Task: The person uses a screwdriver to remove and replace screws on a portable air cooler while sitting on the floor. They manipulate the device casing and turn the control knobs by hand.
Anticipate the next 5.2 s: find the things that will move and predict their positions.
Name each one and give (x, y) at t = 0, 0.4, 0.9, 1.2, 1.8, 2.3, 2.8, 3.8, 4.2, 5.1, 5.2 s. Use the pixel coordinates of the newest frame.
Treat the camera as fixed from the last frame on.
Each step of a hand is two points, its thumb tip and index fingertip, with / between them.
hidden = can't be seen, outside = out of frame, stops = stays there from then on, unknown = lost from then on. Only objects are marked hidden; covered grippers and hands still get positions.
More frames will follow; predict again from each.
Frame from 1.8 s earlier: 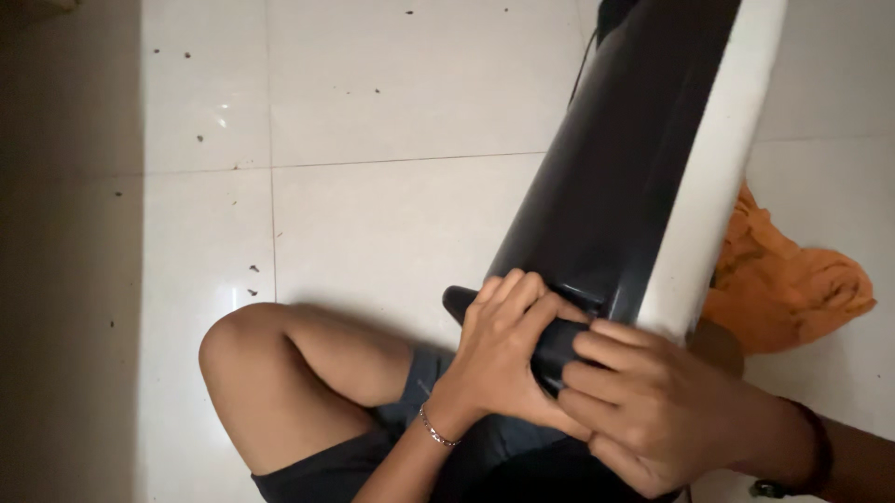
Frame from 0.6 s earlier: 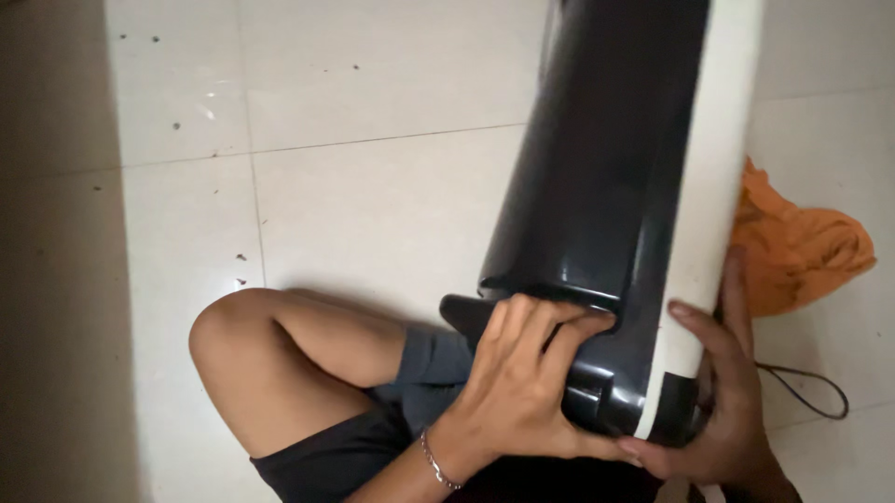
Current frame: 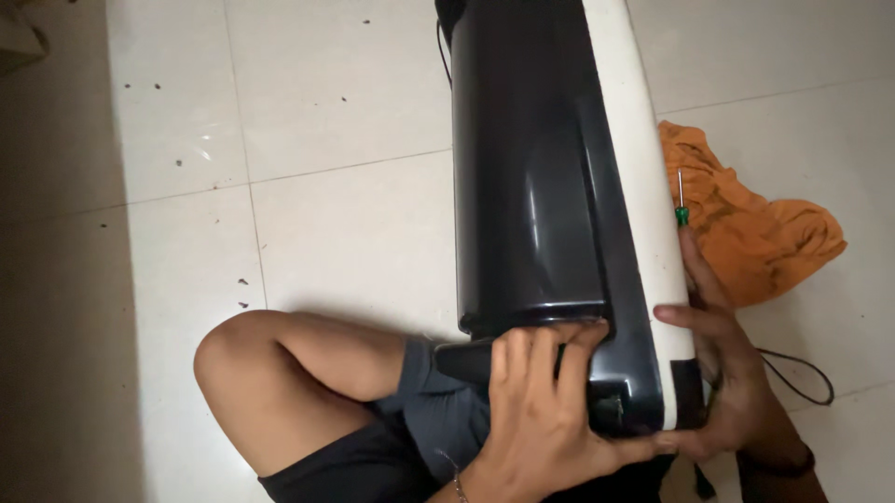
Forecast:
black and white air cooler: (566, 196) (569, 190) (580, 187) (576, 185) (573, 161) (572, 174) (567, 204) (561, 210) (571, 214) (572, 190) (568, 190)
left hand: (669, 439)/(596, 328) (659, 439)/(599, 317) (637, 432)/(595, 316) (639, 430)/(595, 316) (625, 425)/(555, 325) (615, 430)/(538, 318) (612, 427)/(533, 319) (622, 429)/(576, 307) (627, 424)/(575, 299) stops
right hand: (653, 434)/(664, 306) (686, 427)/(709, 347) (748, 410)/(708, 327) (753, 403)/(708, 329) (673, 395)/(669, 310) (594, 431)/(641, 300) (625, 423)/(651, 286) (616, 416)/(669, 285) (621, 414)/(674, 280) (622, 411)/(676, 275) (618, 421)/(673, 276)

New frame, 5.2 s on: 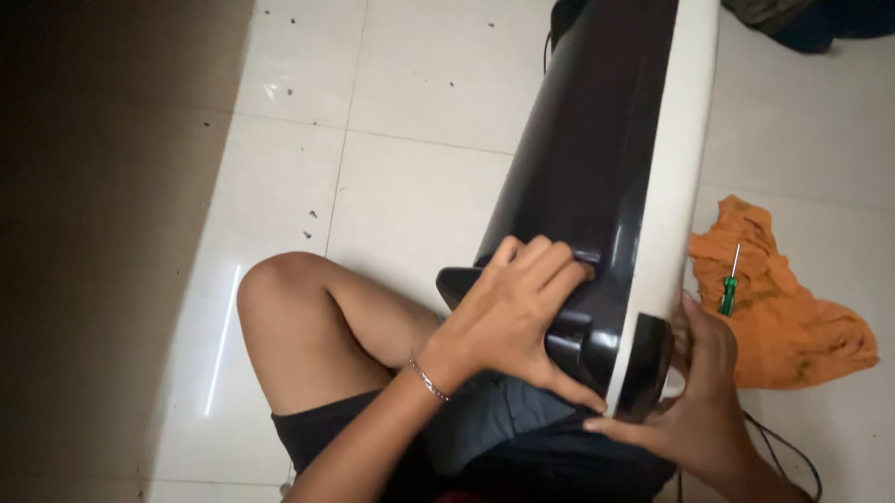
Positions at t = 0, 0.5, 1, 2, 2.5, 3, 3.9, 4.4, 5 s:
black and white air cooler: (604, 182) (605, 160) (623, 149) (610, 182) (648, 167) (603, 156) (606, 165) (631, 109) (623, 148)
green-handled screwdriver: (730, 281) (730, 281) (730, 281) (730, 281) (759, 288) (773, 311) (844, 151) (621, 161) (570, 205)
left hand: (598, 414)/(578, 278) (576, 407)/(567, 286) (600, 376)/(576, 276) (551, 335)/(558, 318) (639, 426)/(611, 293) (614, 406)/(578, 280) (622, 398)/(618, 278) (624, 396)/(615, 290) (629, 406)/(620, 289)
right hand: (593, 424)/(687, 295) (583, 421)/(663, 320) (581, 381)/(603, 325) (675, 308)/(690, 296) (735, 304)/(761, 311) (790, 331)/(802, 324) (800, 138)/(783, 206) (559, 152)/(597, 216) (521, 191)/(571, 235)

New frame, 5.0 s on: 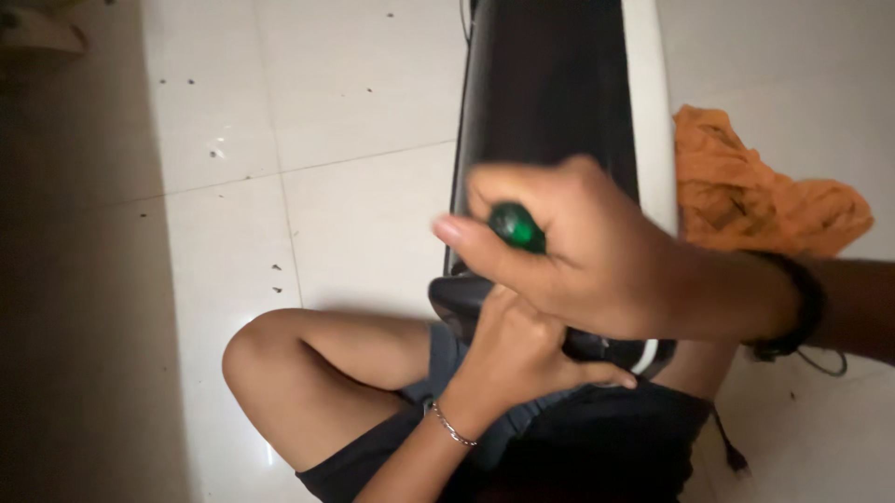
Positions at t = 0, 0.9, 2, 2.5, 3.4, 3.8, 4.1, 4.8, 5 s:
black and white air cooler: (559, 133) (564, 153) (553, 166) (552, 162) (538, 168) (542, 158) (555, 170) (570, 178) (566, 181)
green-handled screwdriver: (517, 231) (490, 248) (486, 245) (497, 229) (642, 152) (638, 349) (648, 376) (762, 335) (784, 315)
left hand: (633, 391)/(594, 275) (623, 383)/(586, 287) (620, 393)/(577, 278) (607, 395)/(567, 276) (621, 404)/(565, 301) (612, 391)/(553, 285) (596, 374)/(543, 292) (515, 284)/(501, 290) (477, 279)/(469, 288)
right hand: (463, 236)/(527, 263) (458, 262)/(488, 278) (456, 258)/(499, 263) (462, 245)/(503, 260) (680, 10)/(655, 46) (616, 363)/(600, 320) (597, 369)/(604, 345) (670, 312)/(671, 312) (716, 298)/(717, 286)

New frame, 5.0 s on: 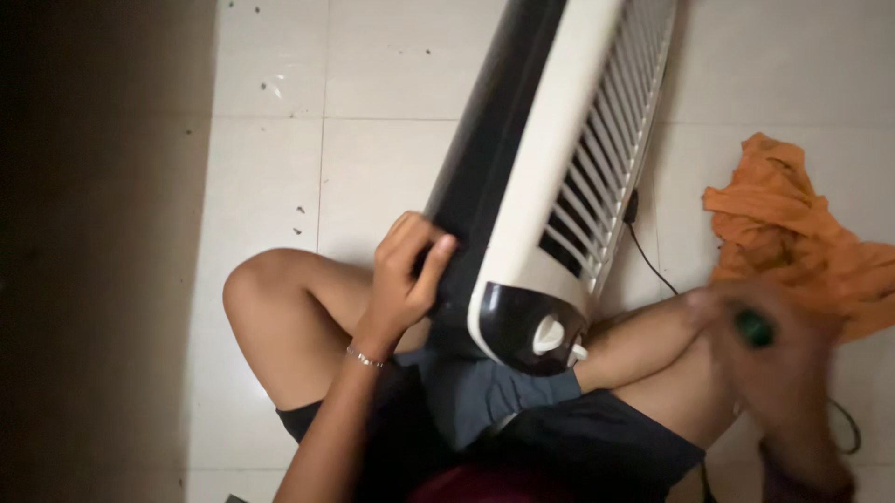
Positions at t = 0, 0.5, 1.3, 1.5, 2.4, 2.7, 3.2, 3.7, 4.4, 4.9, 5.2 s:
black and white air cooler: (557, 154) (560, 159) (549, 170) (547, 171) (541, 95) (536, 68) (552, 56) (552, 31) (530, 27) (541, 28) (538, 41)
green-handled screwdriver: (752, 330) (602, 380) hidden hidden hidden (686, 221) (644, 286) (563, 291) (558, 281) (658, 254) (666, 212)
left hand: (449, 238)/(442, 246) (472, 368)/(453, 255) (489, 378)/(445, 272) (501, 380)/(451, 273) (473, 282)/(422, 215) (508, 263)/(461, 211) (529, 244)/(465, 150) (525, 229)/(561, 110) (540, 223)/(577, 105) (542, 247)/(563, 125) (527, 273)/(531, 150)
right hand: (699, 309)/(703, 297) (551, 369)/(567, 346) (505, 393)/(568, 282) (518, 389)/(577, 282) (532, 304)/(509, 180) (577, 267)/(518, 164) (610, 257)/(626, 242) (584, 213)/(587, 211) (590, 199)/(604, 189) (596, 226)/(664, 184) (562, 262)/(548, 154)

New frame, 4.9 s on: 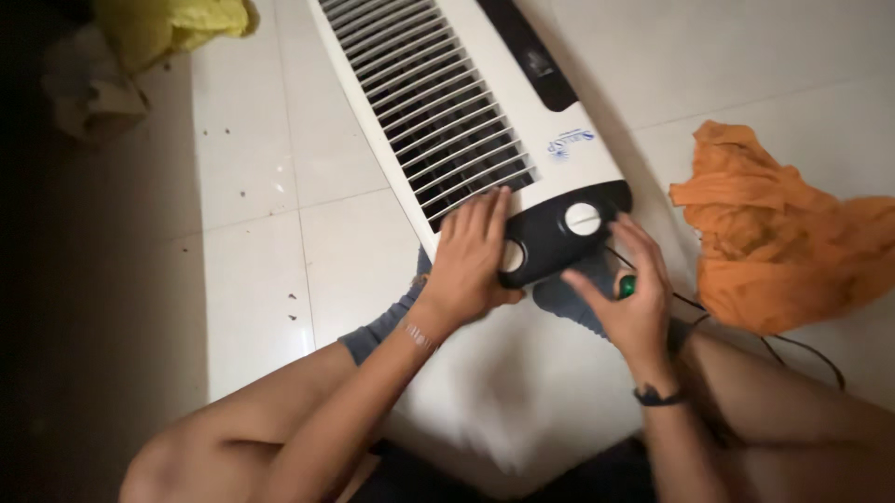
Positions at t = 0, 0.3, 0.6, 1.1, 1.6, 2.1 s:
black and white air cooler: (461, 112) (467, 121) (470, 121) (473, 110) (485, 113) (481, 125)
green-handled screwdriver: (628, 286) (624, 243) (619, 235) (622, 235) (640, 221) (634, 229)
left hand: (520, 301)/(503, 187) (511, 331)/(484, 214) (490, 311)/(479, 209) (490, 309)/(484, 208) (484, 310)/(478, 202) (525, 317)/(416, 250)
right hand: (562, 271)/(613, 218) (542, 313)/(501, 214) (548, 312)/(509, 221) (549, 308)/(513, 219) (549, 307)/(512, 207) (532, 311)/(495, 210)

